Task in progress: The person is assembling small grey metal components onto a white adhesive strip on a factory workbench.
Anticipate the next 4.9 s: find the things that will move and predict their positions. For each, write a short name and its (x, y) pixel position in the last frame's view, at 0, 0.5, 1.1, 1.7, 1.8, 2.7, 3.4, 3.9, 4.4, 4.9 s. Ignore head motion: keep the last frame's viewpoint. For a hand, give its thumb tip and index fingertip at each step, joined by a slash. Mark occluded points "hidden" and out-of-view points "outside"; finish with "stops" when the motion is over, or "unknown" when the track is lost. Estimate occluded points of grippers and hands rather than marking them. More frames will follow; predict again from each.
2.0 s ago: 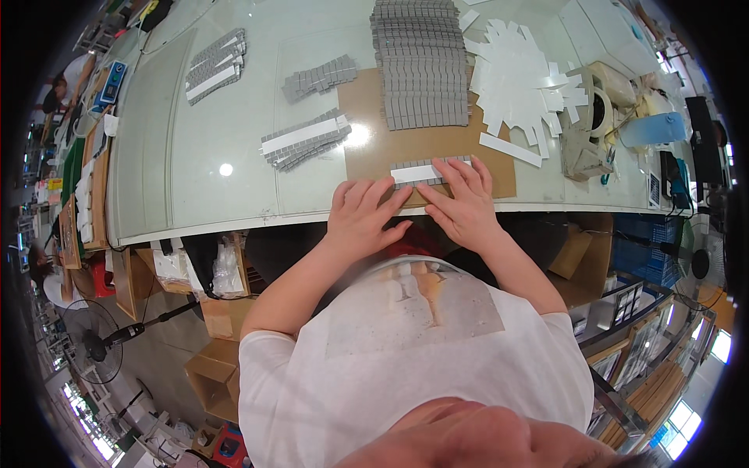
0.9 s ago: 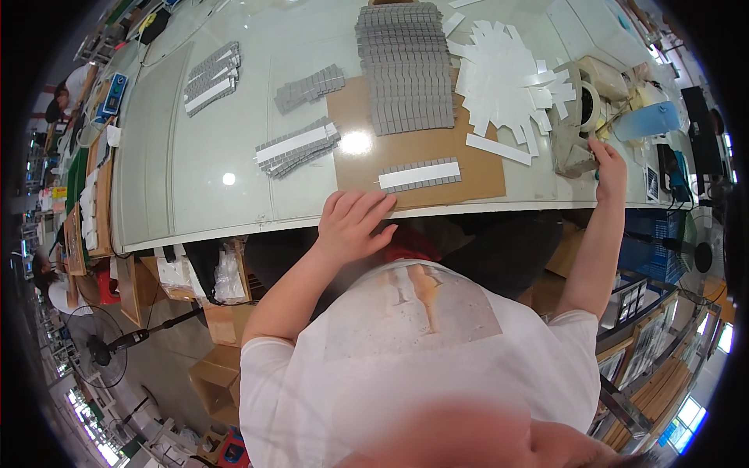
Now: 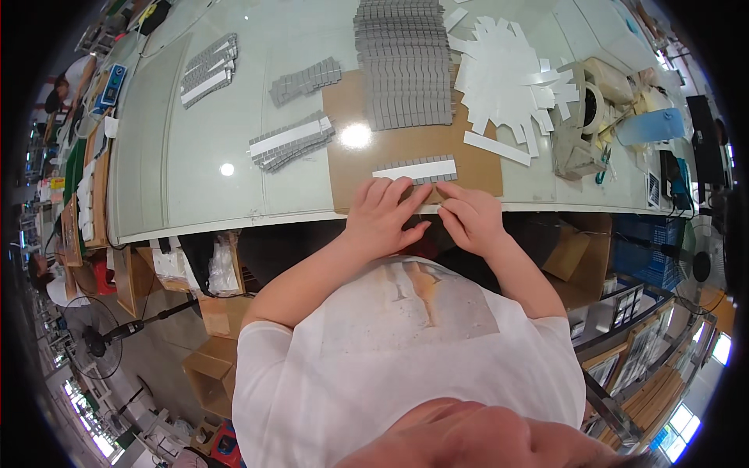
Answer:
left hand: (422, 223)/(428, 191) (421, 223)/(428, 190) (420, 225)/(433, 189) (411, 244)/(408, 227) (400, 237)/(397, 229) (411, 180)/(403, 171) (409, 181)/(400, 177) (370, 199)/(366, 182) (395, 223)/(392, 184) (380, 214)/(382, 197)
right hand: (444, 211)/(448, 207) (437, 209)/(440, 204) (440, 204)/(445, 201) (424, 234)/(425, 232) (424, 234)/(423, 227) (445, 175)/(455, 177) (452, 200)/(456, 175) (441, 202)/(448, 174) (459, 195)/(467, 172) (598, 152)/(598, 152)

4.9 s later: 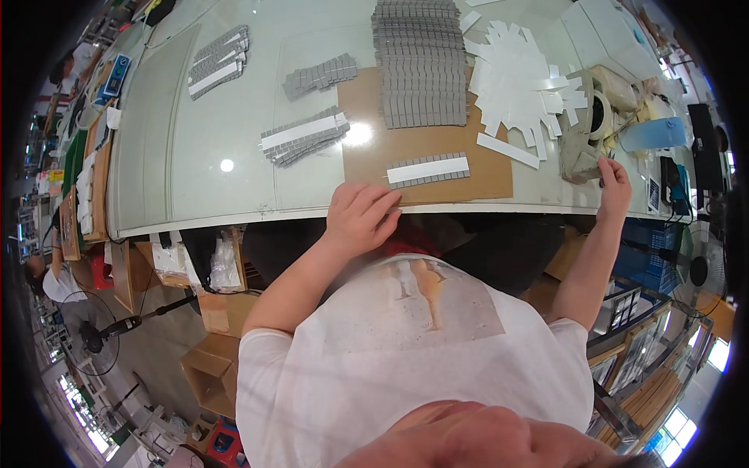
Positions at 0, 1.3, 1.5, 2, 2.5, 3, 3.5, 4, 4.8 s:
grey segmented strip with white backing: (427, 170) (427, 170) (427, 170) (427, 170) (427, 170) (427, 170) (427, 170) (427, 170) (376, 208)
left hand: (393, 212)/(396, 195) (397, 211)/(401, 191) (397, 212)/(400, 191) (398, 211)/(399, 189) (398, 211)/(401, 190) (400, 214)/(402, 191) (400, 212)/(402, 190) (398, 212)/(400, 191) (357, 229)/(369, 227)
right hand: (603, 158)/(603, 157) (619, 146)/(615, 144) (619, 154)/(618, 147) (608, 181)/(612, 182) (489, 210)/(486, 205) (418, 199)/(404, 179) (415, 207)/(403, 184) (417, 215)/(419, 182) (410, 232)/(409, 204)

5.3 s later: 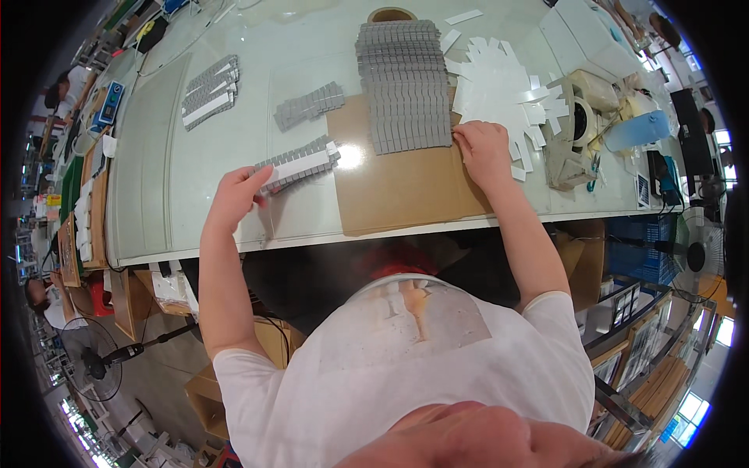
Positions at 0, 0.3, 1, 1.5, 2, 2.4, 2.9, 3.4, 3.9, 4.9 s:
grey segmented strip: (413, 143) (414, 143) (434, 169) (406, 192) stops
white paper strip: (517, 173) (517, 173) (484, 162) (494, 191) (493, 192) (497, 188) (497, 188) (494, 190) (459, 206) (481, 204)
left hand: (267, 167)/(273, 181) (283, 186)/(273, 195) (412, 217)/(406, 182) (381, 240)/(373, 212) (383, 235)/(375, 209) (383, 233)/(375, 209) (379, 237)/(376, 209) (381, 234)/(376, 210) (425, 234)/(427, 209) (406, 245)/(405, 218)
right hand: (458, 137)/(457, 131) (456, 138)/(455, 133) (484, 179)/(496, 159) (471, 228)/(491, 199) (471, 225)/(491, 201) (488, 215)/(492, 209) (490, 210)/(492, 206) (496, 212)/(499, 209) (464, 224)/(462, 225) (479, 217)/(486, 217)

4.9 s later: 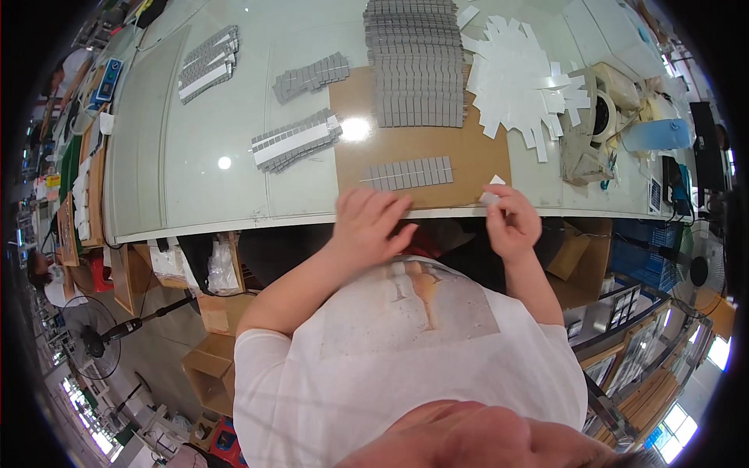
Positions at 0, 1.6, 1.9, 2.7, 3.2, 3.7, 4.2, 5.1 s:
white paper strip: (491, 192) (410, 174) (409, 173) (409, 174) (409, 174) (409, 174) (418, 172) (416, 171)
left hand: (408, 228)/(408, 200) (380, 219)/(378, 195) (379, 217)/(378, 194) (373, 216)/(376, 194) (377, 225)/(380, 210) (393, 231)/(391, 227) (405, 182)/(398, 172) (401, 182)/(385, 179)
right hand: (488, 205)/(495, 205) (441, 164)/(443, 158) (462, 163)/(468, 149) (599, 140)/(596, 142) (541, 212)/(542, 216) (423, 222)/(421, 204) (445, 176)/(450, 176) (443, 204)/(450, 176)

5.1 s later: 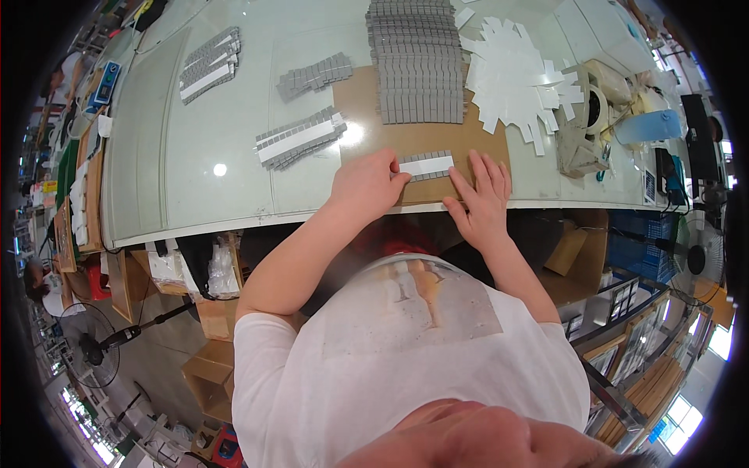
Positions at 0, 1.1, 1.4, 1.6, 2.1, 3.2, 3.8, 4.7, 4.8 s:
grey segmented strip: (418, 167) (414, 169) (419, 168) (419, 168) (419, 168) (419, 168) (417, 168) (296, 135) (296, 135)
white paper strip: (419, 167) (414, 169) (419, 168) (419, 168) (419, 168) (419, 168) (417, 168) (296, 135) (296, 135)
left hand: (406, 178)/(390, 176) (384, 214)/(384, 186) (381, 212)/(382, 202) (384, 212)/(384, 199) (385, 216)/(381, 200) (391, 213)/(385, 184) (390, 220)/(385, 196) (262, 159)/(248, 178) (288, 161)/(275, 177)
right hand: (446, 199)/(453, 172) (598, 164)/(613, 164) (603, 148)/(601, 148) (612, 163)/(615, 163) (514, 197)/(514, 193) (409, 207)/(392, 192) (443, 194)/(453, 169) (469, 118)/(469, 113) (470, 118)/(469, 114)

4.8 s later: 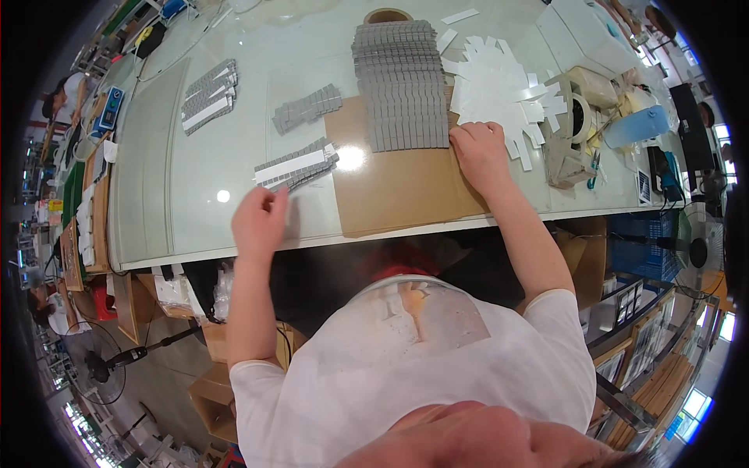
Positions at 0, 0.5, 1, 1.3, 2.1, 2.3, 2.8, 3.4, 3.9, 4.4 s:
grey segmented strip: (411, 140) (411, 140) (411, 140) (411, 140) (422, 148) (446, 175) (442, 173) (392, 204) (398, 199) (398, 199)
white paper strip: hidden hidden hidden hidden hidden hidden hidden hidden (485, 171) (486, 246)
left hand: (284, 192)/(273, 207) (351, 207)/(344, 213) unknown
right hand: (454, 139)/(453, 135) (456, 140)/(453, 136) (462, 147)/(459, 143) (457, 143)/(457, 139) (470, 162)/(467, 158) (495, 174)/(497, 163) (473, 159)/(473, 141) (421, 214)/(424, 180) (476, 222)/(484, 196) (511, 202)/(501, 204)

